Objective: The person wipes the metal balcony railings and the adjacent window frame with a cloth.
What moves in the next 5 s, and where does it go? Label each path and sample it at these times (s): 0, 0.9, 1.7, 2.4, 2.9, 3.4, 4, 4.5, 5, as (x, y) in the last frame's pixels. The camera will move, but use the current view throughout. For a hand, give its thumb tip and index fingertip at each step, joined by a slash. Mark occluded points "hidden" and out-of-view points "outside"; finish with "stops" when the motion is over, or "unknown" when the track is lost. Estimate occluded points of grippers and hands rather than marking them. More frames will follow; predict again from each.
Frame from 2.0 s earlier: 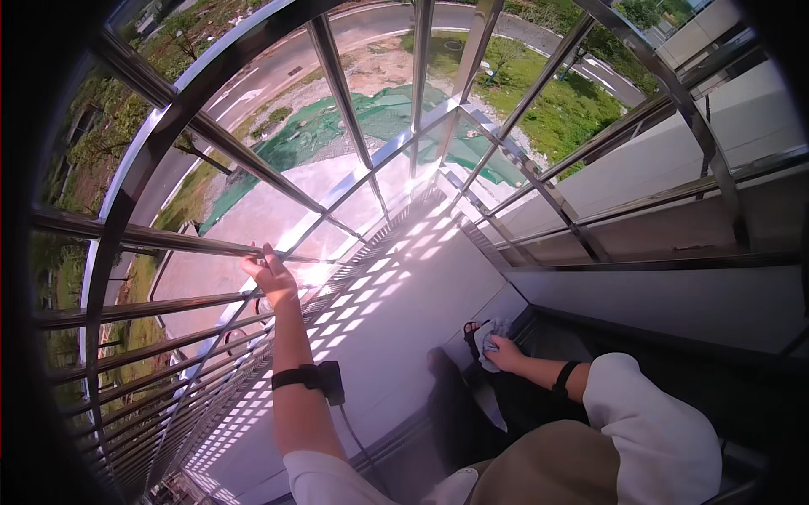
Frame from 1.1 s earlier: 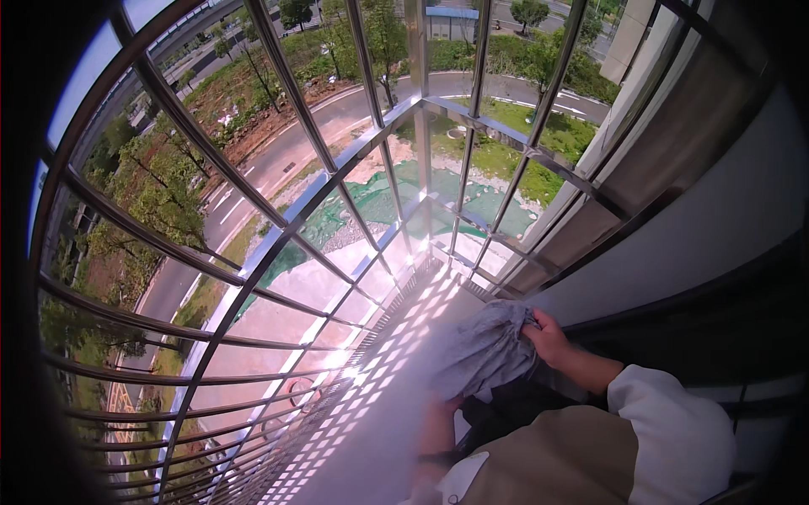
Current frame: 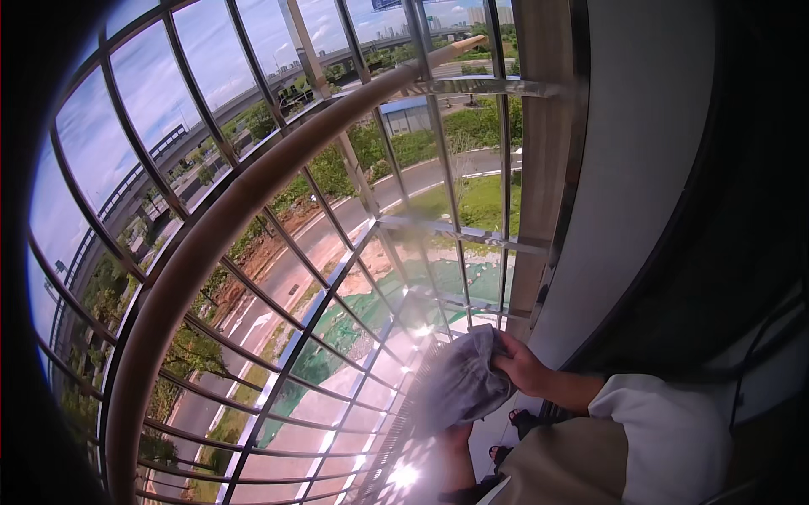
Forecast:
gray cloth: (463, 379) (468, 312) (524, 155) (467, 143) (399, 142) (346, 150) (385, 248) (420, 258) (498, 297)
left hand: (473, 402)/(468, 393) (489, 316)/(487, 295) (533, 157)/(528, 142) (476, 132)/(467, 120) (411, 111)/(405, 103) (367, 110)/(367, 103) (393, 233)/(391, 230) (446, 250)/(449, 247) (510, 301)/(510, 295)
right hand: (487, 362)/(477, 338) (597, 267)/(598, 255) (718, 229)/(736, 223) (724, 235)/(741, 229) unknown

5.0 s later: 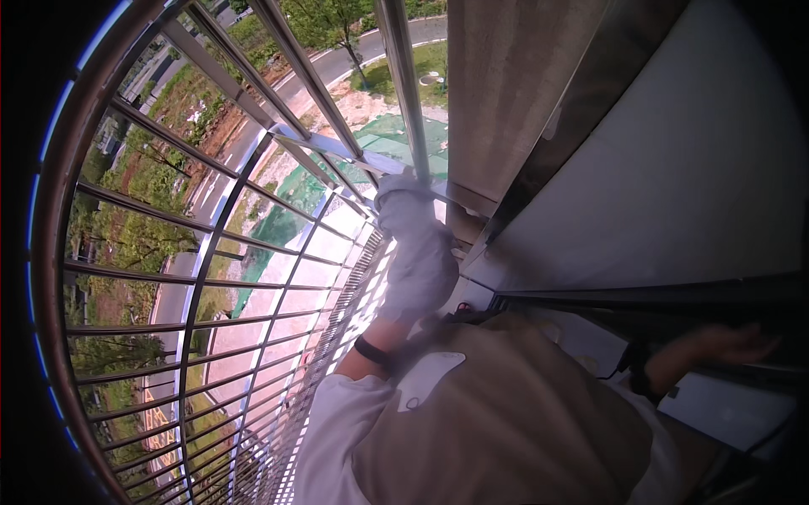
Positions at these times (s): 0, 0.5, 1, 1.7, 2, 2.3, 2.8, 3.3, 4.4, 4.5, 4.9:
gray cloth: (415, 246) (420, 244) (422, 238) (420, 261) (378, 301) (359, 310) (348, 292) (405, 233) (438, 242) (425, 249) (416, 265)
left hand: (429, 255)/(433, 245) (437, 249)/(440, 234) (454, 225)/(460, 206) (459, 253)/(470, 230) (416, 303)/(427, 283) (359, 323)/(358, 310) (373, 296)/(360, 280) (437, 222)/(433, 209) (461, 243)/(472, 217) (458, 258)/(471, 234) (457, 258)/(454, 247)
right hand: (757, 326)/(774, 332) (754, 321)/(776, 331) (755, 323)/(774, 334) (735, 333)/(756, 349) (440, 291)/(449, 279) (423, 272)/(430, 279) (424, 297)/(431, 304) (555, 307)/(553, 313) (518, 306)/(522, 308) (512, 307)/(516, 309) (480, 273)/(482, 263)

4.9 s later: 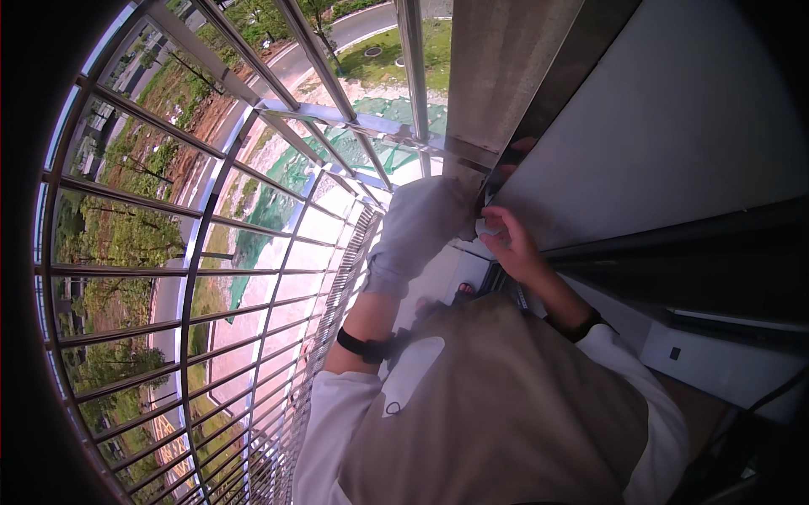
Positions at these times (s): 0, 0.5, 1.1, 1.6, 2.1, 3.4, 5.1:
gray cloth: (422, 225) (408, 252) (423, 203) (439, 190) (434, 208) (447, 194) (450, 203)
left hand: (464, 213)/(460, 203) (422, 260)/(422, 232) (477, 189)/(484, 162) (486, 178)/(481, 168) (472, 204)/(471, 192) (476, 190)/(480, 166) (485, 196)/(488, 163)
right hand: (484, 232)/(485, 222) (470, 211)/(471, 210) (514, 261)/(513, 259) (519, 279)/(518, 276) (507, 286)/(505, 282) (491, 292)/(491, 284) (488, 292)/(489, 284)

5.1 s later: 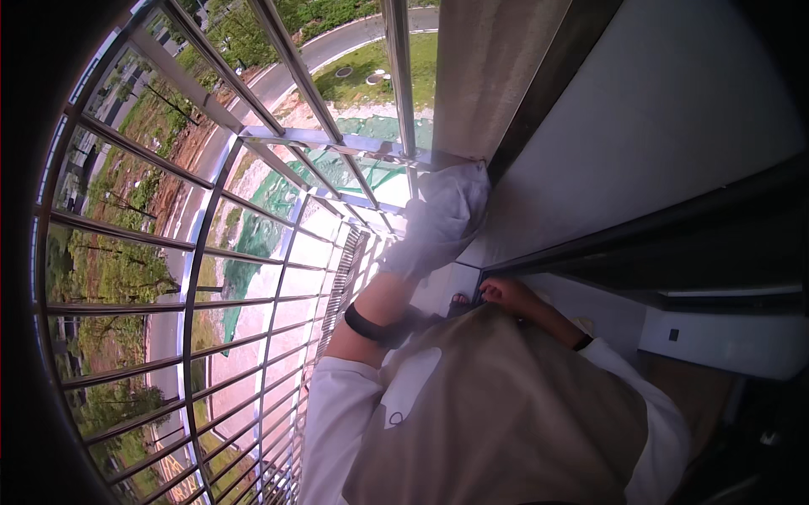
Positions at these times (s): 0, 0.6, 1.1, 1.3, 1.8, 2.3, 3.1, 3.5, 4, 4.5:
gray cloth: (442, 215) (407, 207) (411, 251) (410, 257) (394, 261) (390, 262) (402, 206) (420, 219) (432, 226) (380, 126)
left hand: (475, 205)/(476, 173) (442, 185)/(438, 159) (445, 235)/(438, 221) (453, 241)/(437, 233) (446, 276)/(444, 244) (412, 280)/(412, 259) (439, 201)/(433, 166) (447, 214)/(442, 187) (462, 217)/(458, 197) (414, 94)/(416, 14)
right hand: (484, 298)/(483, 290) (481, 300)/(480, 293) (479, 275)/(476, 262) (468, 238)/(469, 212) (433, 223)/(437, 229) (450, 212)/(455, 215) (426, 235)/(420, 226) (437, 248)/(433, 239) (446, 257)/(445, 250) (474, 231)/(468, 188)

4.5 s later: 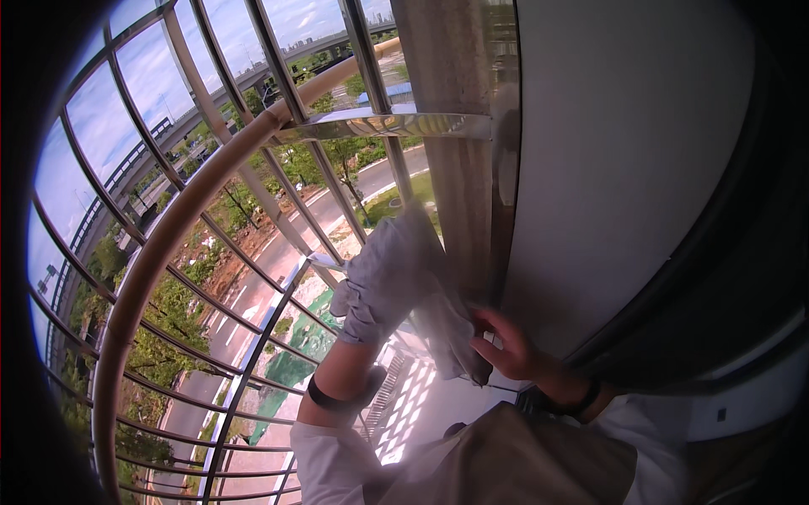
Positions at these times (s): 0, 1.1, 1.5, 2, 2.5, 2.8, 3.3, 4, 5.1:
gray cloth: (402, 278) (386, 188) (393, 177) (407, 167) (405, 170) (424, 172) (443, 193) (445, 202) (415, 328)
left hand: (423, 256)/(419, 204) (402, 147)/(416, 125) (430, 136)/(446, 111) (453, 162)/(455, 118) (457, 182)/(466, 128) (469, 171)/(461, 140) (462, 156)/(451, 129) (461, 146)/(459, 136) (433, 296)/(427, 298)
right hand: (474, 347)/(469, 316) (422, 321)/(411, 274) (426, 323)/(418, 282) (433, 322)/(428, 300) (430, 324)/(426, 314) (459, 305)/(458, 300) (507, 269)/(511, 269) (503, 271)/(504, 271) (469, 341)/(469, 335)

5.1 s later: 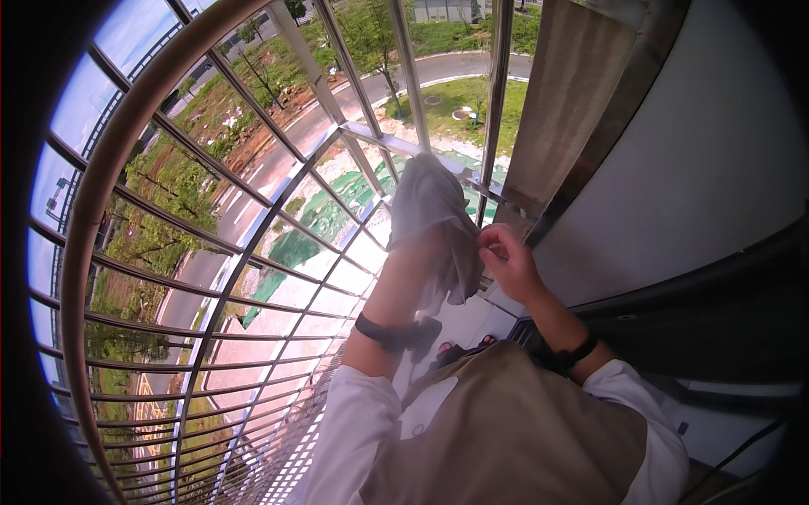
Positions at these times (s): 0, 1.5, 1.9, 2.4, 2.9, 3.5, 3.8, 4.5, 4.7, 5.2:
gray cloth: (434, 221) (452, 182) (443, 176) (367, 239) (357, 288) (385, 265) (380, 254) (389, 244) (386, 183) (467, 56)
left hand: (459, 193)/(453, 193) (469, 126)/(465, 132) (457, 137)/(456, 131) (355, 225)/(362, 219) (307, 281)/(319, 258) (395, 260)/(386, 227) (407, 255)/(402, 219) (421, 216)/(424, 193) (427, 148)/(426, 118) (510, 19)/outside
right hand: (483, 248)/(485, 241) (493, 289)/(505, 291) (496, 289)/(507, 291) (459, 226)/(454, 215) (392, 249)/(377, 234) (439, 269)/(409, 229) (465, 226)/(429, 233) (488, 216)/(483, 221) (531, 236)/(525, 240) (564, 269)/(558, 273)

